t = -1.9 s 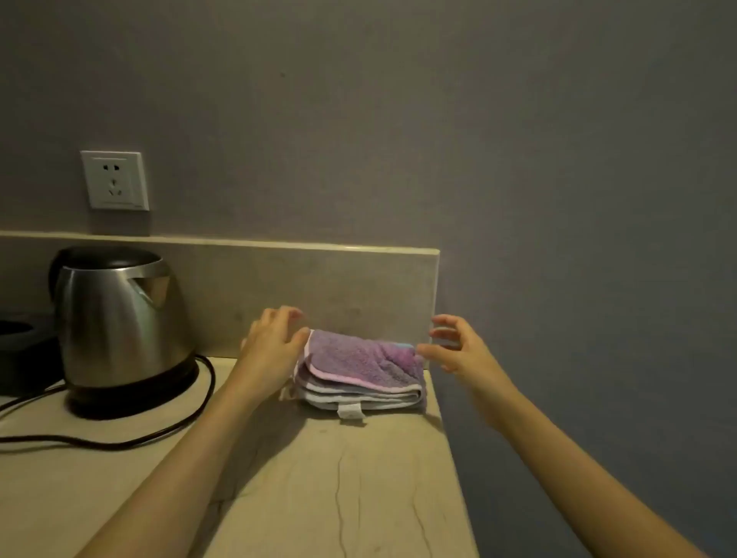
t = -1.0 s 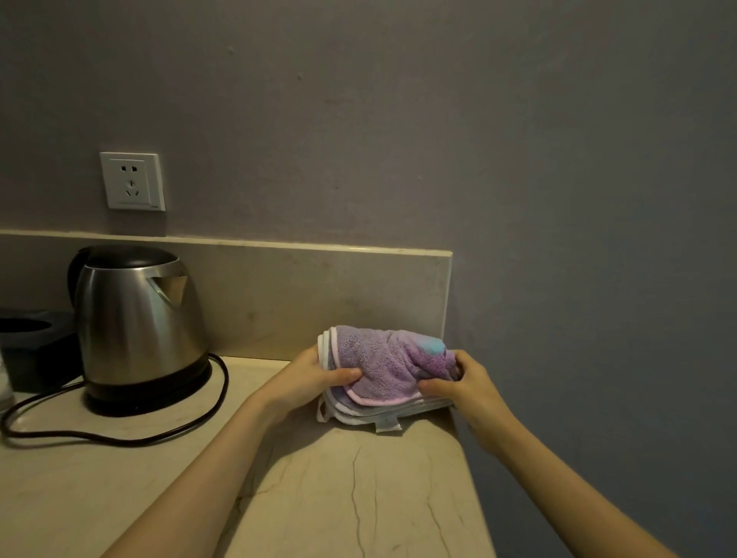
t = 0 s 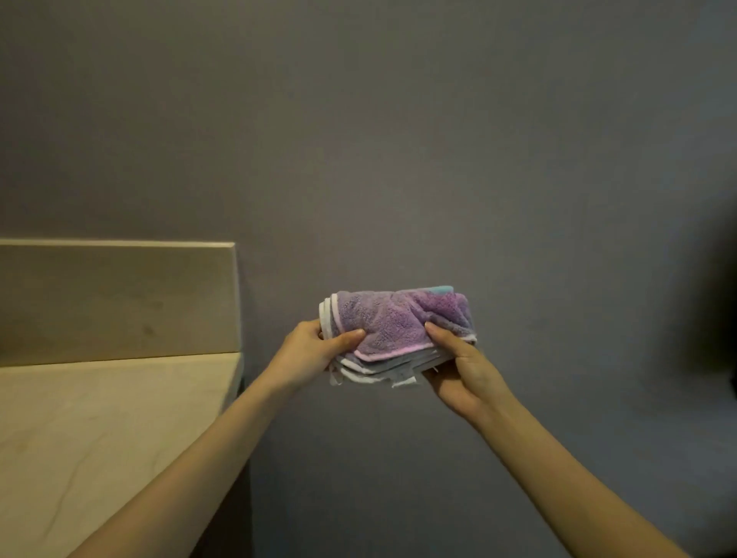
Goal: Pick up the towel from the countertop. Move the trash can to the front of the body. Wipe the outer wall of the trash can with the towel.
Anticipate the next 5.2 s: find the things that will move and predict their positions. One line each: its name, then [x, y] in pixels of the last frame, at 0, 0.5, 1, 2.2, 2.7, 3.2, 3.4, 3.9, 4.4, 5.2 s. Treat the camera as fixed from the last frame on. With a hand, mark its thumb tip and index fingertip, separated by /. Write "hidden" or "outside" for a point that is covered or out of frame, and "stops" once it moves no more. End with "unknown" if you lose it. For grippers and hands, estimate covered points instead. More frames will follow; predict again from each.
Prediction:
purple and gray towel: [396, 333] [606, 420] [573, 557] outside outside outside outside outside outside outside
left hand: [361, 333]/[359, 336] [557, 417]/[556, 425] [511, 551]/outside outside outside outside outside outside outside outside
right hand: [420, 332]/[416, 314] [636, 420]/[624, 403] [589, 551]/[586, 540] outside outside outside outside outside outside outside

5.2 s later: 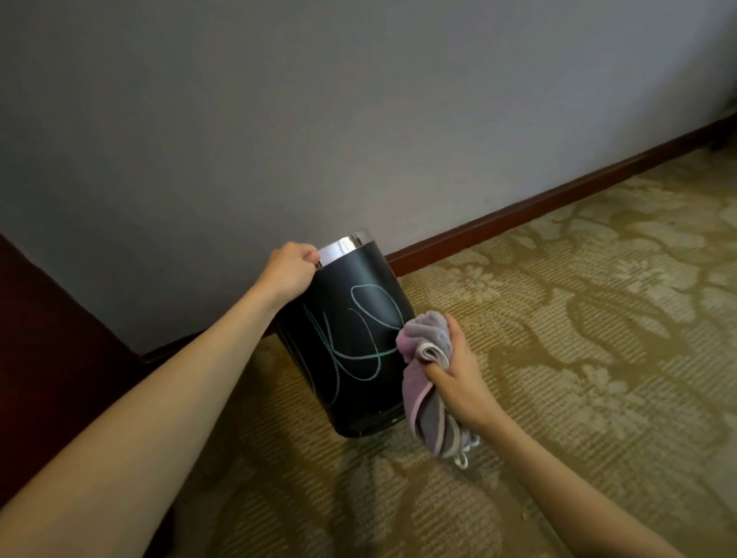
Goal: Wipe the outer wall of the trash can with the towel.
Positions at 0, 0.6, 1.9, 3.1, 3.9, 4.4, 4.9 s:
purple and gray towel: [433, 383] [417, 376] [427, 330] [427, 293] [436, 351] [430, 310] [445, 363]
black trash can with silver rim: [349, 336] [341, 335] [356, 335] [373, 338] [373, 337] [379, 336] [364, 327]
left hand: [307, 257]/[309, 272] [294, 257]/[289, 274] [327, 249]/[317, 262] [354, 252]/[331, 264] [373, 254]/[370, 267] [375, 247]/[372, 254] [317, 251]/[330, 251]
right hand: [423, 359]/[441, 317] [405, 379]/[409, 343] [416, 331]/[388, 305] [409, 298]/[383, 293] [399, 358]/[392, 371] [409, 317]/[386, 298] [428, 373]/[397, 357]

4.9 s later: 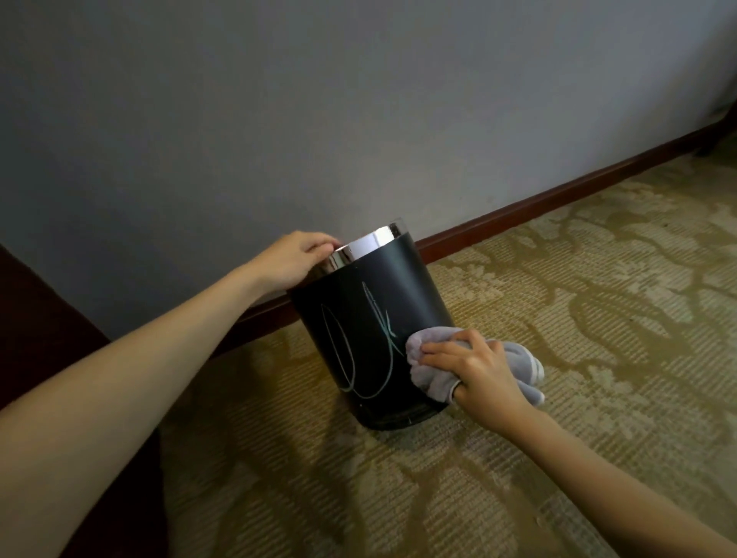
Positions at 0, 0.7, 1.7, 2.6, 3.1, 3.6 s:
purple and gray towel: [466, 365] [471, 306] [489, 377] [509, 385] [460, 303] [490, 383]
black trash can with silver rim: [371, 327] [406, 332] [399, 323] [398, 340] [390, 355] [375, 338]
left hand: [332, 246]/[344, 246] [362, 261]/[377, 268] [359, 248]/[363, 261] [384, 267]/[390, 281] [361, 261]/[351, 263] [342, 243]/[341, 267]
right hand: [448, 376]/[416, 358] [453, 317]/[427, 294] [452, 409]/[439, 403] [494, 386]/[448, 385] [438, 309]/[403, 288] [478, 399]/[438, 386]

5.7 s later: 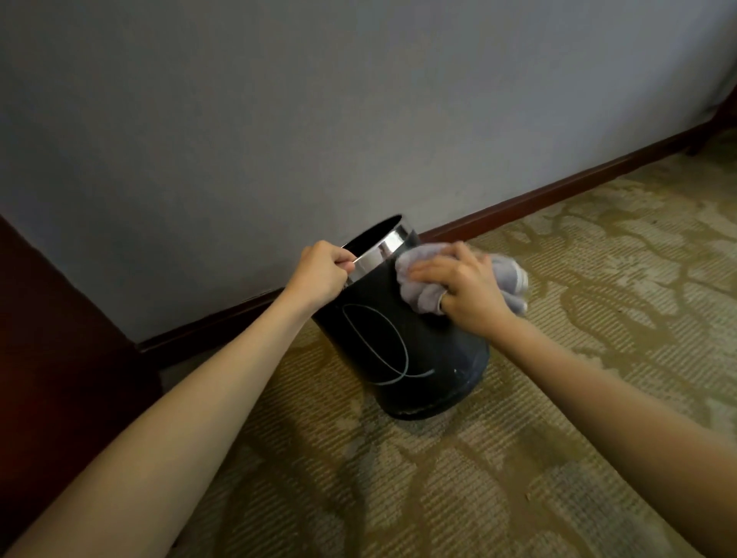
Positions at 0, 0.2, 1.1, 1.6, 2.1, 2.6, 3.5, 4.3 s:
purple and gray towel: [456, 280] [488, 372] [481, 344] [477, 342] [439, 315] [426, 307] [447, 332] [449, 317]
black trash can with silver rim: [397, 321] [387, 317] [384, 314] [381, 314] [378, 319] [388, 323] [401, 322] [395, 336]
left hand: [345, 263]/[357, 267] [331, 261]/[340, 262] [336, 259]/[347, 260] [317, 262]/[328, 261] [304, 280]/[330, 281] [314, 284]/[337, 290] [354, 267]/[369, 272] [313, 288]/[331, 299]
right hand: [424, 273]/[406, 279] [445, 380]/[441, 393] [444, 346]/[434, 368] [470, 321]/[444, 305] [428, 292]/[407, 264] [407, 284]/[388, 272] [424, 355]/[395, 335] [446, 287]/[422, 272]

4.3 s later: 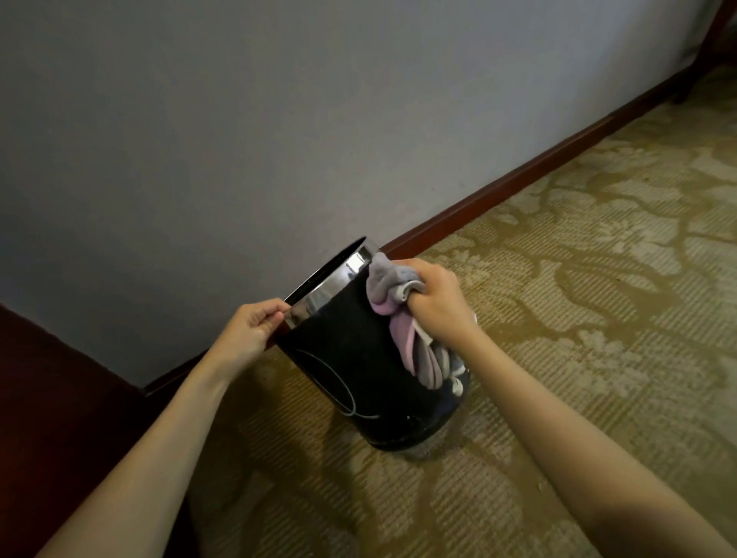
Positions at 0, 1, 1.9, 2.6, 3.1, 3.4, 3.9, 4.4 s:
purple and gray towel: [416, 322] [463, 344] [432, 350] [455, 362] [477, 368] [447, 294] [475, 332] [495, 379]
black trash can with silver rim: [371, 347] [377, 355] [376, 340] [366, 353] [368, 346] [393, 346] [396, 343] [386, 341]
left hand: [283, 314]/[301, 322] [289, 323]/[306, 328] [315, 289]/[328, 299] [325, 262]/[332, 281] [286, 289]/[302, 301] [325, 274]/[339, 285] [334, 272]/[348, 285] [326, 271]/[340, 285]
right hand: [408, 293]/[383, 282] [458, 316]/[437, 318] [415, 388]/[383, 374] [439, 367]/[408, 345] [454, 367]/[425, 348] [422, 297]/[397, 279] [452, 334]/[422, 320] [464, 387]/[441, 389]

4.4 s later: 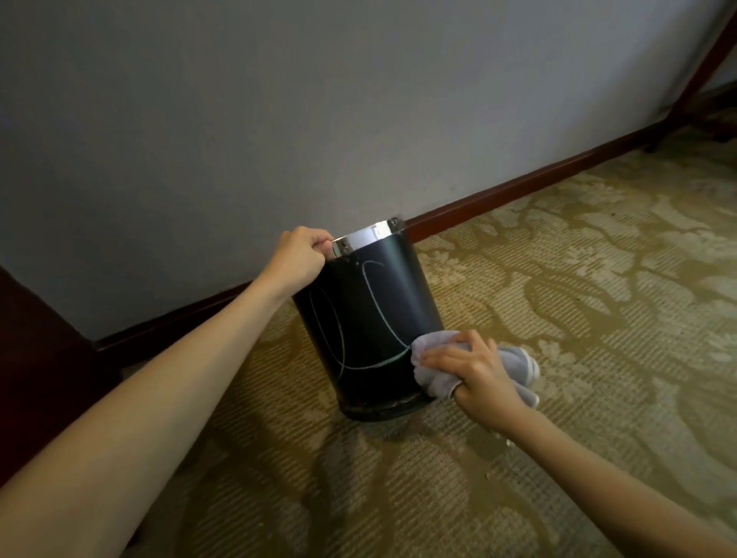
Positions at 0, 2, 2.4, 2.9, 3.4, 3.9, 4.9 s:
purple and gray towel: [470, 367] [474, 398] [458, 324] [461, 344] [451, 306] [457, 289] [467, 386]
black trash can with silver rim: [370, 321] [382, 326] [380, 340] [362, 328] [383, 332] [397, 333] [392, 321]
left hand: [320, 244]/[332, 259] [353, 266]/[351, 278] [371, 253]/[376, 268] [289, 264]/[310, 258] [319, 267]/[339, 257] [349, 268]/[375, 262] [349, 260]/[369, 248]
right hand: [440, 371]/[417, 371] [443, 394]/[415, 411] [441, 309]/[416, 287] [440, 337]/[414, 316] [424, 303]/[405, 283] [431, 288]/[406, 267] [430, 410]/[411, 396]

